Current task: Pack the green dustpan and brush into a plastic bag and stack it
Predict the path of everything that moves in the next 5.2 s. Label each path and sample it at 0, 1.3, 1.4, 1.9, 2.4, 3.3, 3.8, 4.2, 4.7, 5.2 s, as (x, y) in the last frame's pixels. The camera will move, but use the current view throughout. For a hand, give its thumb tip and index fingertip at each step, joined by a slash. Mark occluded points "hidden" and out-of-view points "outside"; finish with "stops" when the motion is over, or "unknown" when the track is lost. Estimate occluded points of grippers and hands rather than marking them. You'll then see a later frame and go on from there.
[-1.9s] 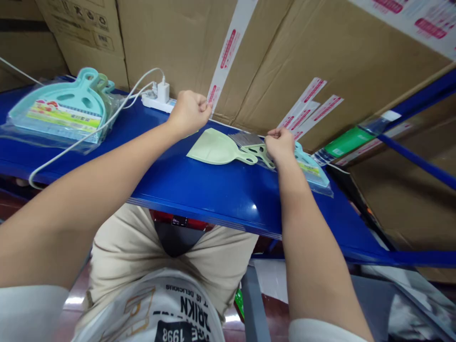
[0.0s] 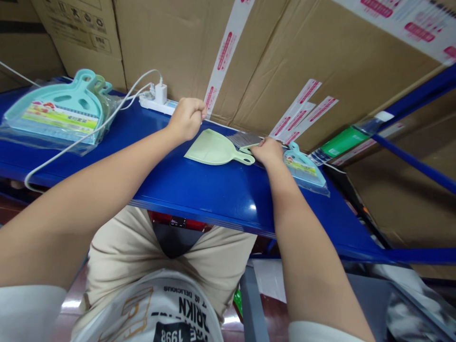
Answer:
small green brush: (247, 146) (218, 148) (219, 149) (221, 150) (222, 149) (223, 145) (223, 145) (225, 145) (226, 148) (223, 154)
colorful paper label: hidden (182, 138) hidden hidden hidden (176, 136) (178, 138) (179, 139) (179, 137) (204, 132)
left hand: (201, 118)/(200, 125) (202, 117)/(193, 117) (209, 130)/(201, 130) (210, 149)/(207, 148) (210, 149)/(208, 148) (188, 142)/(176, 134) (186, 143)/(183, 137) (185, 143)/(185, 138) (185, 143)/(190, 133) (213, 141)/(215, 127)
right hand: (251, 151)/(256, 147) (226, 153)/(224, 149) (226, 153)/(222, 149) (232, 152)/(241, 160) (226, 152)/(236, 159) (235, 149)/(238, 154) (231, 148)/(242, 154) (234, 148)/(243, 153) (237, 151)/(245, 156) (234, 130)/(240, 142)

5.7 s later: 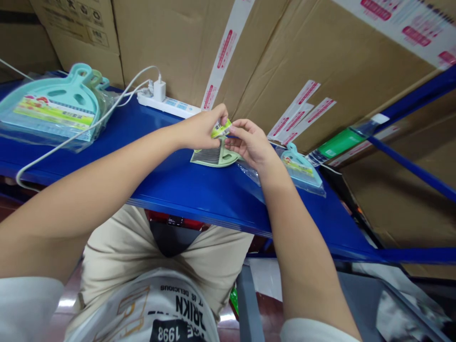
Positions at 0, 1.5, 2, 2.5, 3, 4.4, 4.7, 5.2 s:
colorful paper label: (221, 129) (225, 120) (227, 127) (226, 123) (226, 122) (214, 143) (215, 141) (213, 150)
left hand: (214, 144)/(225, 126) (209, 132)/(211, 122) (213, 138)/(213, 129) (217, 137)/(211, 124) (209, 133)/(209, 127) (212, 141)/(212, 138) (216, 138)/(211, 132) (212, 143)/(210, 136)
right hand: (221, 130)/(230, 129) (225, 128)/(234, 124) (222, 134)/(232, 128) (230, 131)/(238, 124) (232, 130)/(242, 124) (247, 124)/(252, 128) stops

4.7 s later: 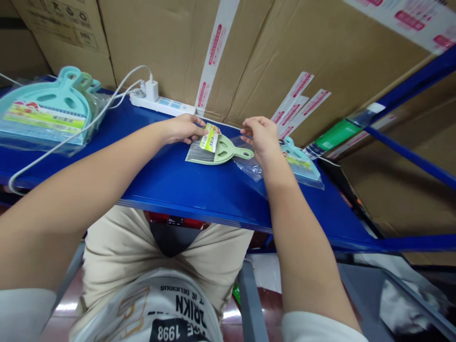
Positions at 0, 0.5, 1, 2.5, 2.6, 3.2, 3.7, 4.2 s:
green dustpan: (215, 151) (215, 151) (215, 151) (213, 148) (213, 147) (216, 139) (215, 137) (214, 134)
small green brush: (219, 149) (219, 149) (219, 149) (217, 147) (218, 147) (221, 139) (220, 137) (218, 134)
colorful paper label: (210, 139) (209, 148) (209, 148) (208, 147) (209, 146) (211, 138) (210, 135) (209, 132)
left hand: (211, 136)/(206, 130) (207, 140)/(205, 134) (206, 143)/(207, 138) (190, 138)/(188, 137) (190, 137)/(187, 138) (215, 132)/(214, 130) (212, 134)/(210, 126) (211, 132)/(211, 123)
right hand: (239, 122)/(244, 124) (241, 124)/(244, 124) (240, 132)/(246, 136) (226, 149)/(237, 156) (226, 147)/(236, 155) (231, 141)/(239, 148) (231, 141)/(237, 146) (233, 130)/(240, 139)

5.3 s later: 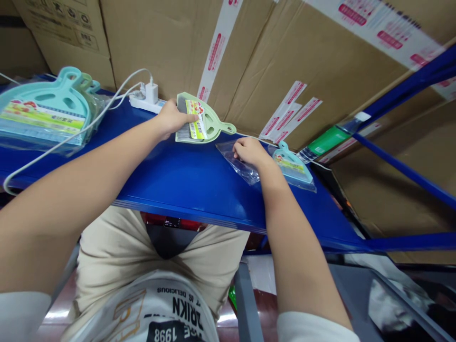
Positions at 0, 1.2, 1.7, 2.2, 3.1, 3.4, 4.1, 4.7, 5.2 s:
green dustpan: (201, 122) (199, 119) (205, 114) (207, 116) (209, 117) (207, 118) (208, 124) stops
small green brush: (205, 122) (204, 119) (210, 114) (211, 116) (214, 117) (212, 118) (213, 124) stops
colorful paper label: (196, 120) (196, 116) (200, 111) (202, 113) (203, 114) (203, 115) (204, 120) stops
clear plastic bag: (240, 161) (230, 143) (234, 108) (235, 111) (235, 122) (231, 124) (223, 129) (222, 129) (219, 131)
left hand: (200, 122)/(189, 105) (200, 119)/(188, 94) (203, 113)/(187, 88) (202, 113)/(188, 94) (205, 115)/(192, 96) (207, 117)/(194, 96) (206, 122)/(196, 105) (206, 123)/(201, 111) (206, 119)/(199, 109)
right hand: (235, 148)/(232, 155) (224, 139)/(221, 143) (222, 131)/(213, 131) (223, 128)/(218, 128) (243, 125)/(245, 129) unknown

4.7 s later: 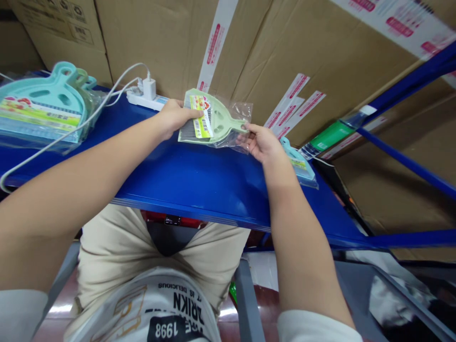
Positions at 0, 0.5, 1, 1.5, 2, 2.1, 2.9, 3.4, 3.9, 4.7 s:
colorful paper label: (202, 117) (200, 118) (201, 120) (204, 119) (206, 112) (207, 112) (206, 114) (206, 118) (211, 116) (210, 119)
clear plastic bag: (222, 124) (218, 127) (217, 128) (218, 127) (219, 121) (219, 121) (213, 121) (209, 121) (209, 119) (212, 123)
left hand: (205, 119)/(199, 106) (204, 115)/(197, 104) (193, 109)/(193, 108) (186, 108)/(185, 103) (192, 107)/(198, 106) (193, 107)/(200, 105) (184, 103)/(186, 99) (186, 106)/(185, 100) (188, 111)/(186, 101) (194, 113)/(198, 110)
right hand: (237, 126)/(242, 128) (236, 128)/(240, 131) (237, 132)/(240, 131) (239, 132)/(240, 129) (241, 130)/(242, 128) (240, 129)/(242, 128) (241, 129)/(243, 127) (242, 129)/(243, 126) (246, 128)/(248, 126) (246, 129)/(246, 125)

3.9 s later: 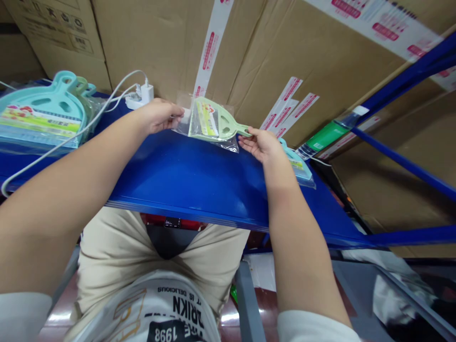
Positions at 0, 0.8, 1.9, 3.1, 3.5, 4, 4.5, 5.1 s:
green dustpan: (213, 122) (213, 124) (211, 125) (208, 131) (208, 131) (209, 128) (204, 130) (205, 129)
small green brush: (217, 122) (218, 124) (216, 126) (212, 130) stops
colorful paper label: (208, 120) (207, 122) (205, 123) (201, 126) (203, 130) (204, 130) (199, 131) (200, 130)
clear plastic bag: (206, 123) (209, 126) (208, 127) (204, 132) (205, 132) (208, 130) (203, 131) (204, 130)
left hand: (185, 115)/(183, 105) (191, 117)/(195, 114) (190, 114)/(195, 114) (200, 126)/(198, 116) (200, 129)/(203, 116) (201, 129)/(208, 119) (199, 123)/(201, 120) (191, 123)/(198, 121)

